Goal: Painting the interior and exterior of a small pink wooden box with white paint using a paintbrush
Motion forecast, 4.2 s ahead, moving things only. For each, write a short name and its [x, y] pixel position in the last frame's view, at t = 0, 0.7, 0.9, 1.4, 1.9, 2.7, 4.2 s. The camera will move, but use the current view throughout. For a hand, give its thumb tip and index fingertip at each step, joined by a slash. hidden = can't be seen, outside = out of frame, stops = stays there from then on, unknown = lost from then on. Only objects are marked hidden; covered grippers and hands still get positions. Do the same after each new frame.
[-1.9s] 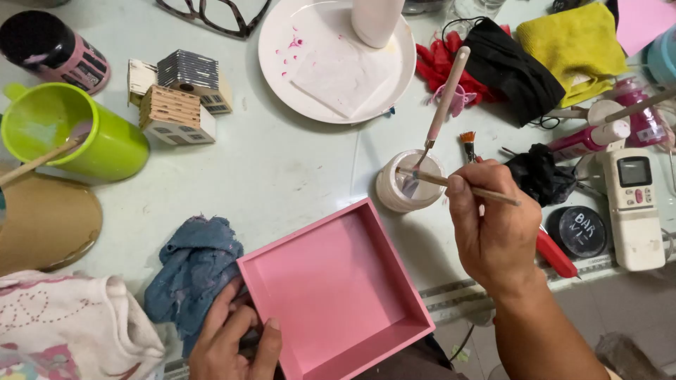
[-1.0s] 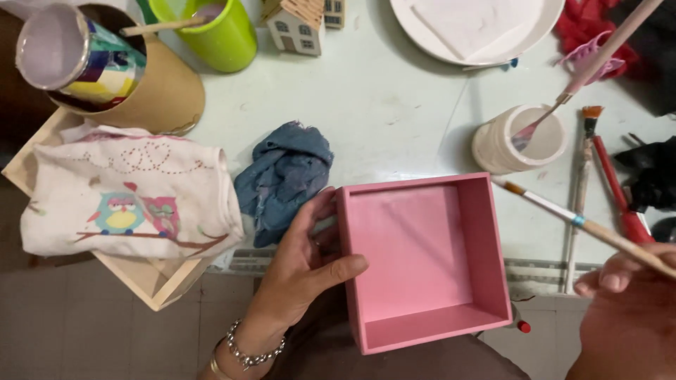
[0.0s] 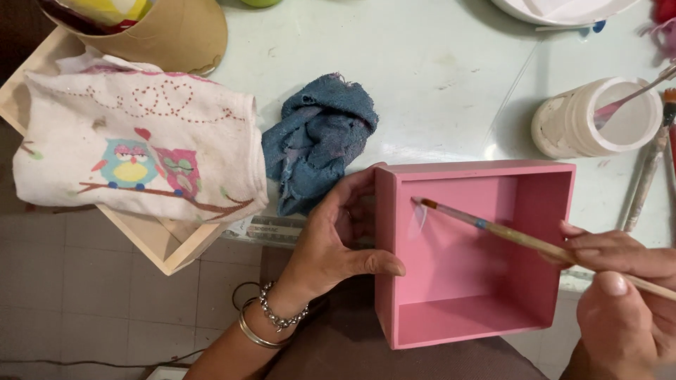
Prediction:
pink wooden box: [473, 253] [477, 249] [476, 247] [475, 247] [472, 248] [473, 248] [475, 236]
wooden paintbrush with blue band: [544, 247] [536, 231] [538, 276] [539, 282] [542, 243] [546, 225] [518, 292]
left hand: [394, 266]/[382, 173] [394, 252]/[383, 170] [394, 250]/[382, 168] [396, 248]/[382, 166] [394, 249]/[381, 169] [397, 247]/[382, 170] [394, 241]/[380, 164]
right hand: [614, 275]/[586, 254] [581, 250]/[566, 237] [564, 279]/[542, 275] [586, 285]/[560, 285] [616, 257]/[588, 250] [597, 234]/[581, 225] [555, 295]/[532, 297]

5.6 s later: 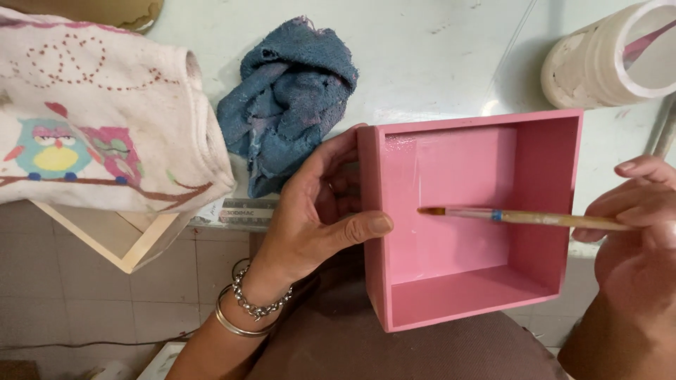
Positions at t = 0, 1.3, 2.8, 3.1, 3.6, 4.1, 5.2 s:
wooden paintbrush with blue band: [560, 220] [539, 260] [575, 181] [581, 181] [563, 230] [608, 237] [552, 190]
left hand: [383, 221]/[365, 132] [385, 218]/[368, 131] [385, 221]/[370, 130] [389, 220]/[370, 133] [391, 226]/[369, 143] [391, 229]/[367, 144] [385, 238]/[368, 145]
right hand: [668, 229]/[620, 222] [590, 256]/[566, 258] [672, 206]/[637, 192] [669, 206]/[635, 196] [596, 259]/[564, 244] [632, 251]/[632, 252] [640, 195]/[613, 187]

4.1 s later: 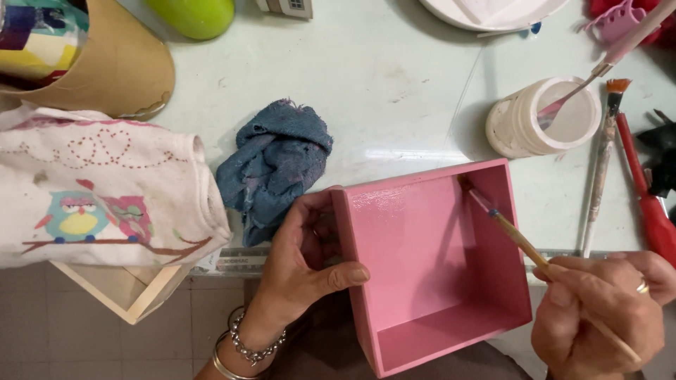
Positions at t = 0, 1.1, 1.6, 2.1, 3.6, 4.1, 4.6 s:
wooden paintbrush with blue band: [545, 266] [498, 228] [492, 232] [498, 269] [521, 246] [528, 291] [532, 294]
right hand: [564, 277]/[566, 278] [561, 230]/[544, 223] [536, 239]/[528, 231] [528, 268]/[513, 262] [584, 251]/[565, 248] [573, 271]/[563, 282] [594, 303]/[575, 308]

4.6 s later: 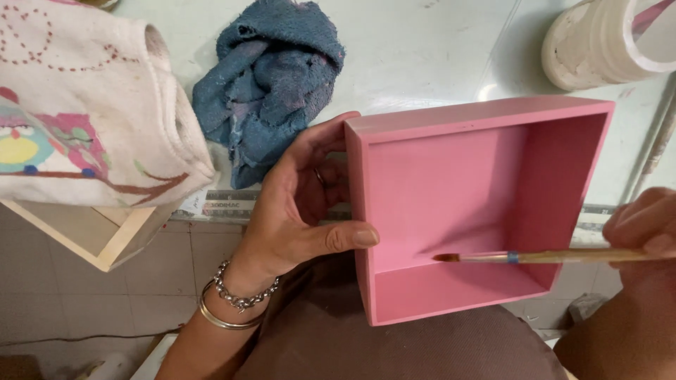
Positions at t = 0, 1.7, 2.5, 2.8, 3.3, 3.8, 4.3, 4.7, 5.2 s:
pink wooden box: [472, 208] [476, 205] [469, 260] [461, 243] [410, 183] [416, 188] [433, 191] [430, 197] [443, 200]
wooden paintbrush with blue band: [576, 255] hidden [665, 35] outside outside outside outside outside outside
left hand: [368, 234]/[348, 119] [380, 280]/[337, 166] [365, 254]/[371, 162] [377, 265]/[371, 183] [337, 223]/[328, 165] [345, 250]/[318, 148] [365, 254]/[340, 155] [369, 258]/[343, 164] [375, 241]/[346, 144]
right hand: [662, 270]/[627, 273] [657, 254]/[657, 255] [599, 176]/outside outside outside outside outside outside outside

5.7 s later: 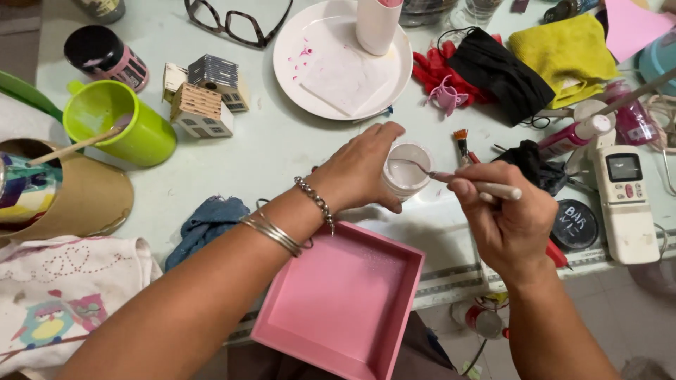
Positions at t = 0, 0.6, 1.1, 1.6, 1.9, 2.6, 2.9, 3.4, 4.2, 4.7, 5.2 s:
wooden paintbrush with blue band: [487, 197] [517, 266] [512, 259] [515, 265] [526, 267] [514, 258] [526, 266] [525, 255] [539, 253] [526, 248] [515, 179]
palette knife with pale pink handle: [456, 179] [484, 231] [483, 231] [478, 239] [491, 237] [489, 227] [485, 243] [493, 225] [501, 226] [490, 229] [484, 183]
small white paint jar: [405, 171] [413, 195] [417, 192] [413, 191] [414, 191] [415, 190] [411, 195] stops
left hand: [394, 216]/[396, 139] [392, 208]/[418, 169] [388, 207]/[418, 167] [396, 205]/[412, 166] [389, 207]/[413, 167] [389, 207]/[412, 167] [387, 208]/[410, 167] stops
right hand: [461, 182]/[460, 175] [487, 237]/[493, 229] [487, 237]/[492, 231] [487, 237]/[487, 230] [490, 237]/[492, 231] [491, 235]/[494, 231] [493, 235]/[496, 232] [494, 233]/[495, 229] [502, 229]/[499, 230] [499, 227]/[501, 226] [488, 165]/[493, 175]

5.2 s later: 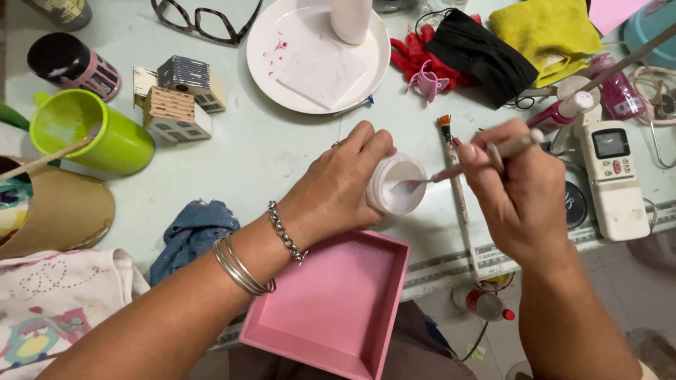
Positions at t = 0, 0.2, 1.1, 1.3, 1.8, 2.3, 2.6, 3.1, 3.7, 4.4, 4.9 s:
pink wooden box: [326, 303] [326, 303] [326, 303] [326, 303] [326, 303] [326, 303] [326, 303] [347, 290] [358, 296] [347, 298] [346, 296]
wooden paintbrush with blue band: [495, 158] [457, 120] [460, 195] [466, 190] [493, 212] [553, 247] [510, 242] [437, 237] [461, 237] [455, 298] [419, 294]
palette knife with pale pink handle: [465, 165] [438, 127] [385, 128] stops
small white paint jar: [396, 184] [397, 187] [388, 181] [386, 179] [380, 176] [375, 165] [373, 172] stops
left hand: [379, 208]/[387, 157] [387, 203]/[387, 162] [379, 202]/[372, 160] [380, 199]/[370, 159] [382, 206]/[371, 163] [381, 208]/[371, 134] [292, 256]/[262, 223] [263, 341]/[270, 333] [282, 347]/[281, 292] [281, 307]/[290, 285] [285, 296]/[285, 291]
right hand: [467, 147]/[474, 156] [420, 137]/[444, 114] [467, 189]/[453, 185] [473, 191]/[460, 185] [517, 230]/[491, 211] [593, 271]/[595, 266] [520, 290]/[524, 279] [417, 274]/[440, 277] [438, 291]/[463, 277] [501, 336]/[490, 314] [439, 317]/[439, 303]

